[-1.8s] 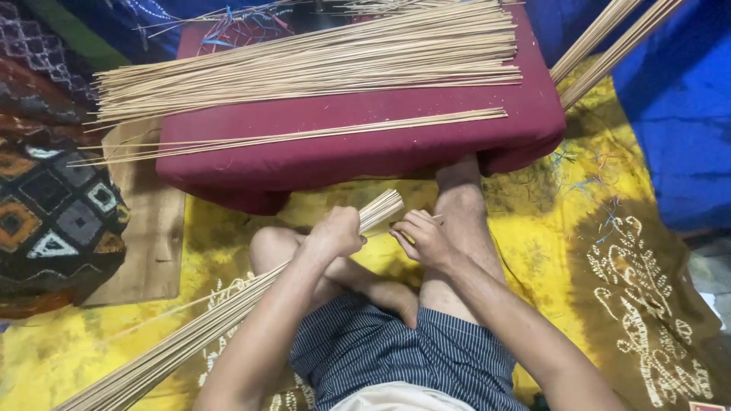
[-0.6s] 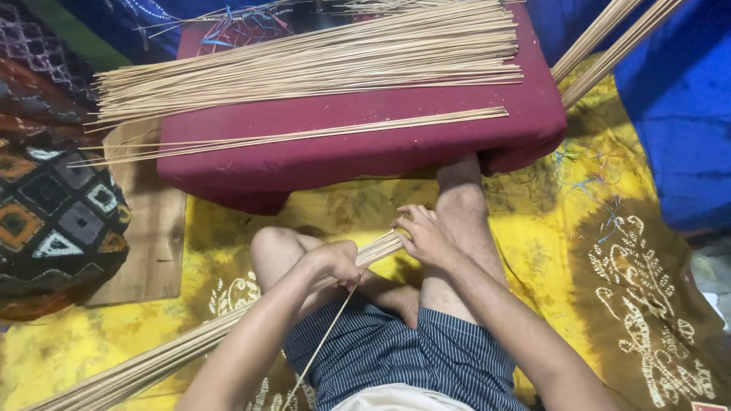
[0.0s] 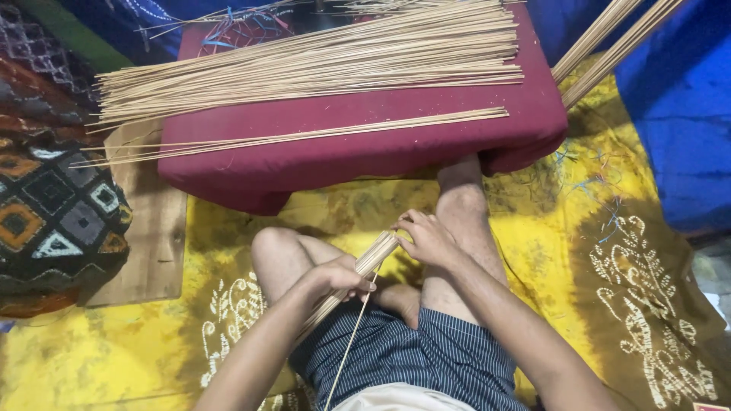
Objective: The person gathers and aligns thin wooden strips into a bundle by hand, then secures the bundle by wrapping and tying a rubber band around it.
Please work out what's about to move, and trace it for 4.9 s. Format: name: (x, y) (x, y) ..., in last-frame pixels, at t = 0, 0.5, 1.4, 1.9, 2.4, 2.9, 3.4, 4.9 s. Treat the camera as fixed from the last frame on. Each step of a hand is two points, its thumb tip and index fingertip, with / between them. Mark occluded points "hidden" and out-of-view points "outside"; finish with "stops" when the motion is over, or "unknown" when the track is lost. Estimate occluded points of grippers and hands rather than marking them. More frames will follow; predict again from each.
bundle of thin wooden strips: (314, 320) (313, 309) (317, 302) (318, 310) (306, 305) (219, 330) (215, 314) (213, 297)
thin wooden strip: (348, 346) (332, 312) (329, 313) (329, 310) hidden hidden hidden hidden
left hand: (369, 288)/(365, 293) (371, 264)/(363, 266) (375, 266)/(362, 262) (380, 265)/(367, 260) (372, 275)/(360, 272) (381, 293)/(371, 273) (370, 289)/(361, 276) (379, 273)/(369, 262)
right hand: (401, 241)/(398, 232) (396, 237)/(399, 217) (390, 237)/(399, 213) (386, 238)/(396, 214) (452, 173)/(431, 179) (437, 192)/(387, 204) (458, 179)/(415, 183) (412, 261)/(411, 238)

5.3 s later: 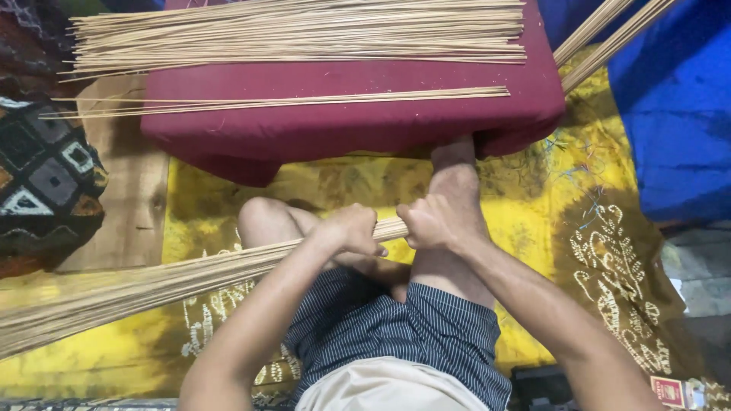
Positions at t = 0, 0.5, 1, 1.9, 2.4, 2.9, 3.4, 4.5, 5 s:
bundle of thin wooden strips: (200, 275) (203, 264) (202, 294) (208, 283) (215, 293) (225, 302) (217, 338) (215, 334) (205, 309)
thin wooden strip: hidden hidden hidden hidden hidden hidden hidden (263, 79) (300, 199)
left hand: (382, 257)/(364, 240) (368, 252)/(363, 244) (375, 262)/(362, 261) (370, 258)/(364, 245) (376, 261)/(365, 250) (342, 265)/(334, 255) (334, 250)/(323, 249) (333, 253)/(323, 256) (334, 251)/(298, 234)
right hand: (410, 233)/(412, 220) (407, 248)/(408, 224) (405, 231)/(405, 221) (406, 234)/(405, 223) (430, 182)/(397, 182) (410, 185)/(409, 169) (437, 97)/(436, 91) (447, 107)/(440, 102) (407, 202)/(396, 196)

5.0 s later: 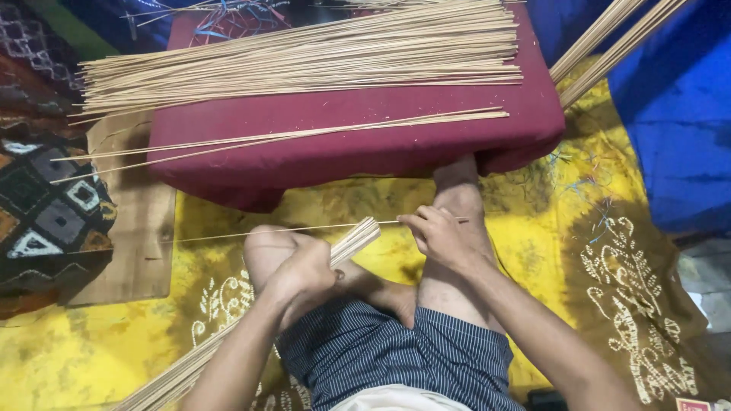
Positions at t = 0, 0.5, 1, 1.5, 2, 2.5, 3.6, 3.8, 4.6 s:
bundle of thin wooden strips: (217, 342) (209, 335) (202, 351) (319, 310) (318, 318) (319, 319) (318, 323) (316, 321) (214, 316)
thin wooden strip: (308, 228) (249, 293) (332, 292) (332, 335) (335, 326) (335, 332) hidden hidden hidden
left hand: (343, 280)/(307, 262) (361, 272)/(346, 265) (351, 283)/(345, 291) (379, 275)/(368, 278) (385, 271)/(373, 274) (386, 273)/(373, 273) (386, 275)/(374, 274) (387, 274)/(372, 273) (371, 293)/(359, 278)
right hand: (414, 227)/(403, 222) (398, 258)/(392, 257) (414, 230)/(419, 219) (408, 234)/(415, 220) (404, 239)/(412, 223) (403, 238)/(412, 226) (403, 239)/(412, 226) (405, 237)/(415, 227) (448, 190)/(413, 199)

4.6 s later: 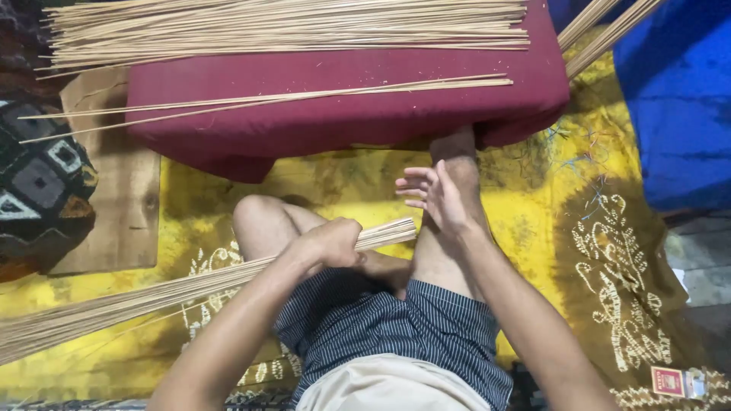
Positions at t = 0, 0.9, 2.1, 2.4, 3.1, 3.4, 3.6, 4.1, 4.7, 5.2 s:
bundle of thin wooden strips: (200, 285) (199, 271) (193, 289) (193, 300) (203, 295) (206, 284) (207, 291) (209, 282) (209, 271) (210, 285)
left hand: (362, 265)/(350, 250) (376, 260)/(366, 244) (364, 255)/(361, 242) (385, 259)/(369, 233) (358, 253)/(348, 236) (354, 254)/(349, 243) (363, 255)/(362, 249) (353, 255)/(354, 250) (360, 256)/(360, 252) (358, 259)/(350, 251)
right hand: (444, 161)/(407, 170) (401, 266)/(417, 256) (404, 239)/(407, 228) (404, 225)/(402, 213) (475, 144)/(439, 151) (450, 155)/(409, 160) (416, 168)/(376, 181) (446, 152)/(403, 162) (425, 163)/(379, 179) (467, 155)/(413, 158)

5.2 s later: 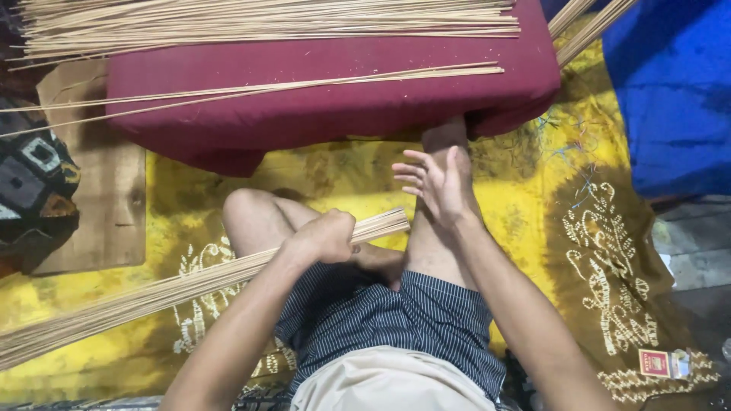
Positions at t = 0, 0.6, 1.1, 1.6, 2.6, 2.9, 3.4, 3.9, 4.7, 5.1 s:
bundle of thin wooden strips: (200, 283) (193, 268) (188, 285) (189, 273) (184, 277) (191, 315) (184, 271) (184, 293) (189, 284) (185, 252)
left hand: (351, 253)/(342, 245) (359, 236)/(357, 226) (379, 244)/(356, 219) (361, 239)/(355, 233) (377, 240)/(360, 220) (381, 250)/(362, 248) (359, 239)/(357, 227) (378, 249)/(355, 249) (378, 244)/(358, 227) (355, 204)/(356, 216)
right hand: (459, 147)/(404, 151) (393, 254)/(401, 238) (398, 214)/(397, 203) (398, 227)/(397, 200) (390, 228)/(394, 221) (386, 213)/(384, 207) (388, 244)/(392, 227) (380, 217)/(378, 205) (387, 224)/(390, 216) (384, 227)/(387, 216)

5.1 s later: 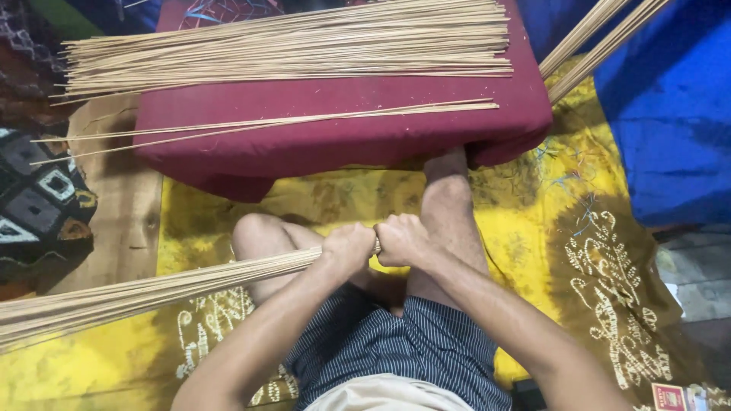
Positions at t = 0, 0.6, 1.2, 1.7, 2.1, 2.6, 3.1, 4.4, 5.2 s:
bundle of thin wooden strips: (194, 283) (203, 319) (204, 337) (209, 365) (205, 362) (198, 357) (192, 331) (303, 314) (311, 310)
thin wooden strip: hidden hidden (259, 124) (259, 124) (278, 128) (231, 201) (228, 292) (325, 330) (336, 323)
left hand: (358, 232)/(359, 244) (365, 279)/(352, 264) (332, 270)/(321, 267) (332, 268)/(319, 277) (331, 271)/(318, 278) (326, 282)/(315, 277) (353, 255)/(333, 245) (369, 263)/(359, 265) (373, 271)/(360, 269)
right hand: (387, 255)/(390, 243) (408, 190)/(375, 201) (416, 158)/(418, 151) (421, 110)/(418, 105) (427, 110)/(421, 106) (414, 207)/(404, 199) (387, 253)/(381, 251) (393, 226)/(398, 218) (391, 225)/(396, 219)

